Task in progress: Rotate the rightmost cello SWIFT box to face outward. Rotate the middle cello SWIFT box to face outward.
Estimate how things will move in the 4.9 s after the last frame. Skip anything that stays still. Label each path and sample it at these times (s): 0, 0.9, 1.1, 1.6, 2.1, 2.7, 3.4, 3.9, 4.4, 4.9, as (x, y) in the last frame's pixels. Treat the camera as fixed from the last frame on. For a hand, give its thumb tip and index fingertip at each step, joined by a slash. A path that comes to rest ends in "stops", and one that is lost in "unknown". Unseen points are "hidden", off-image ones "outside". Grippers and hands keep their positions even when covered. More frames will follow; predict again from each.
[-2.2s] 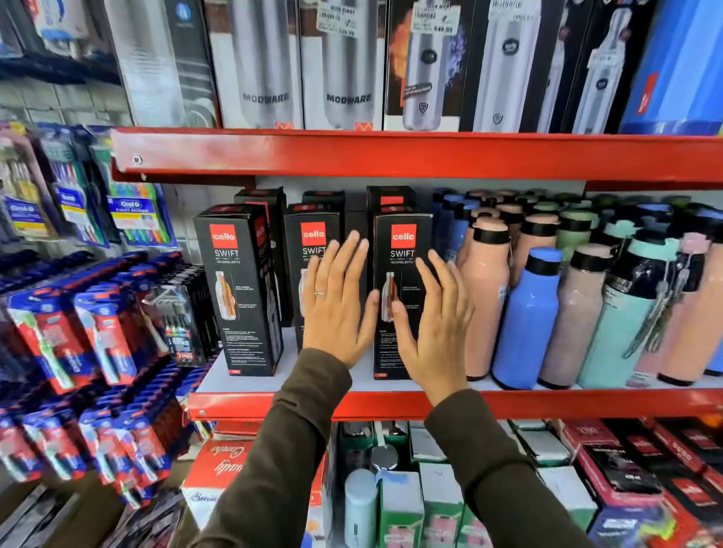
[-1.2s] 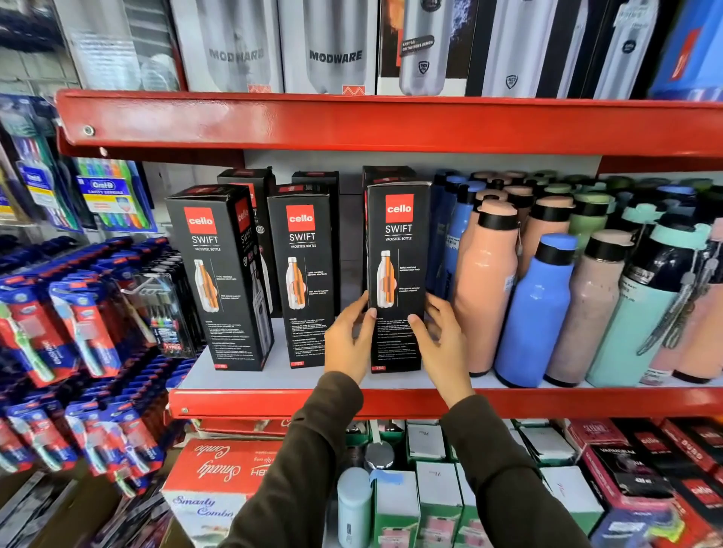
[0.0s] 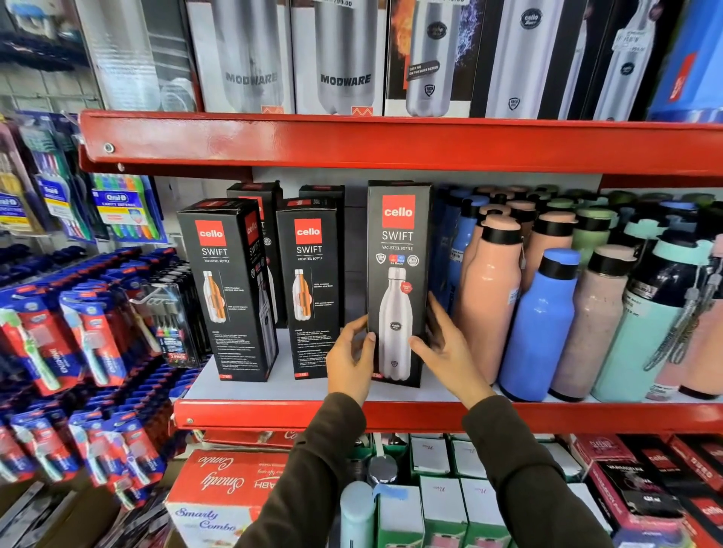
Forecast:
black cello SWIFT box: (312, 289) (312, 289) (312, 289) (312, 289) (307, 285) (296, 278) (303, 289) (300, 287) (316, 288) (312, 288)
left hand: (371, 337)/(369, 318) (369, 345)/(366, 329) (368, 346)/(366, 332) (317, 347)/(312, 315) (291, 337)/(286, 321) (274, 345)/(288, 315) (281, 336)/(274, 313) (285, 339)/(279, 315) (293, 342)/(287, 318) (283, 343)/(282, 323)
right hand: (406, 339)/(424, 289) (410, 345)/(418, 302) (411, 346)/(417, 318) (380, 341)/(379, 328) (327, 343)/(340, 316) (300, 355)/(331, 302) (300, 359)/(338, 301) (323, 347)/(333, 297) (332, 350)/(344, 307) (330, 352)/(339, 329)

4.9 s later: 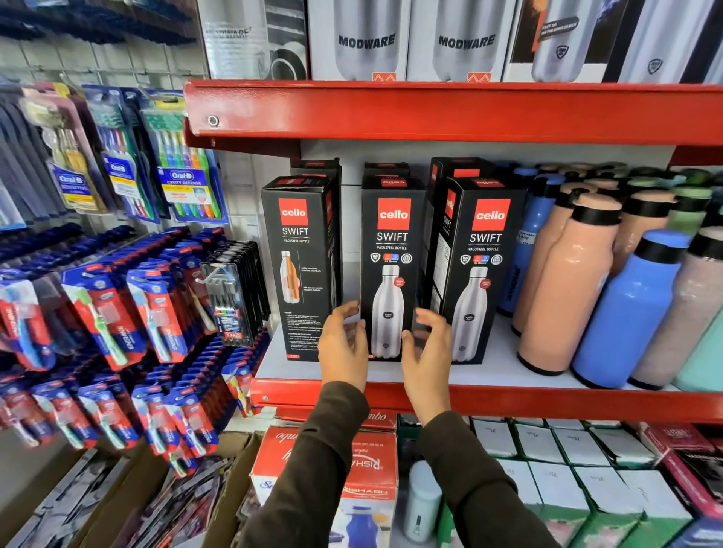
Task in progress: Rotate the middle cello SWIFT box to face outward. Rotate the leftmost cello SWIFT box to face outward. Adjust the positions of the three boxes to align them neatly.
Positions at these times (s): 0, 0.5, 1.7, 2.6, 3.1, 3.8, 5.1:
black cello SWIFT box: (302, 269) (302, 269) (303, 259) (291, 264) (303, 269) (301, 277) (294, 282)
left hand: (359, 325)/(356, 304) (295, 315)/(294, 291) (257, 308)/(279, 306) (267, 314)/(271, 300) (276, 317)/(278, 301) (275, 330)/(276, 313) (367, 325)/(353, 294)
right hand: (407, 335)/(416, 312) (340, 330)/(342, 302) (281, 332)/(322, 291) (315, 333)/(320, 289) (328, 332)/(331, 290) (324, 333)/(326, 310) (405, 325)/(419, 303)

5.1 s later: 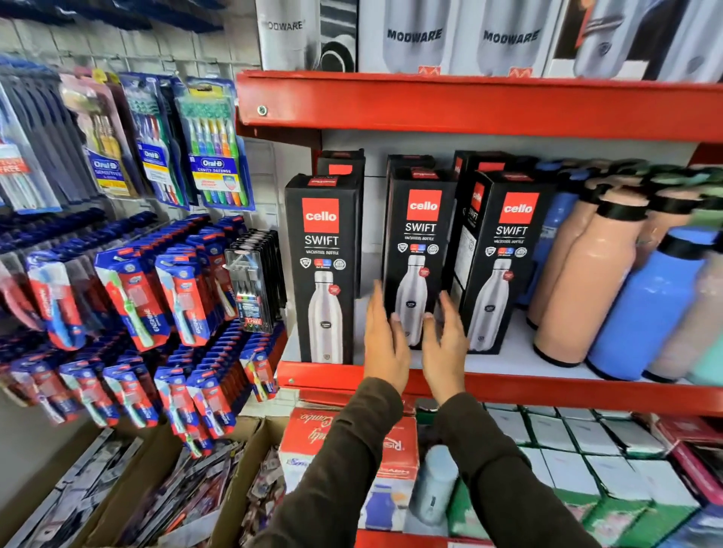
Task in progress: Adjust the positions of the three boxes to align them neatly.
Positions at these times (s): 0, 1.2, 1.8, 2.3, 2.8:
left hand: (394, 313)/(380, 283) (383, 331)/(378, 316) (421, 340)/(418, 309) (479, 314)/(456, 292) (472, 308)/(465, 295)
right hand: (429, 315)/(442, 293) (434, 335)/(439, 316) (493, 329)/(492, 309) (507, 311)/(515, 293) (513, 316)/(514, 304)

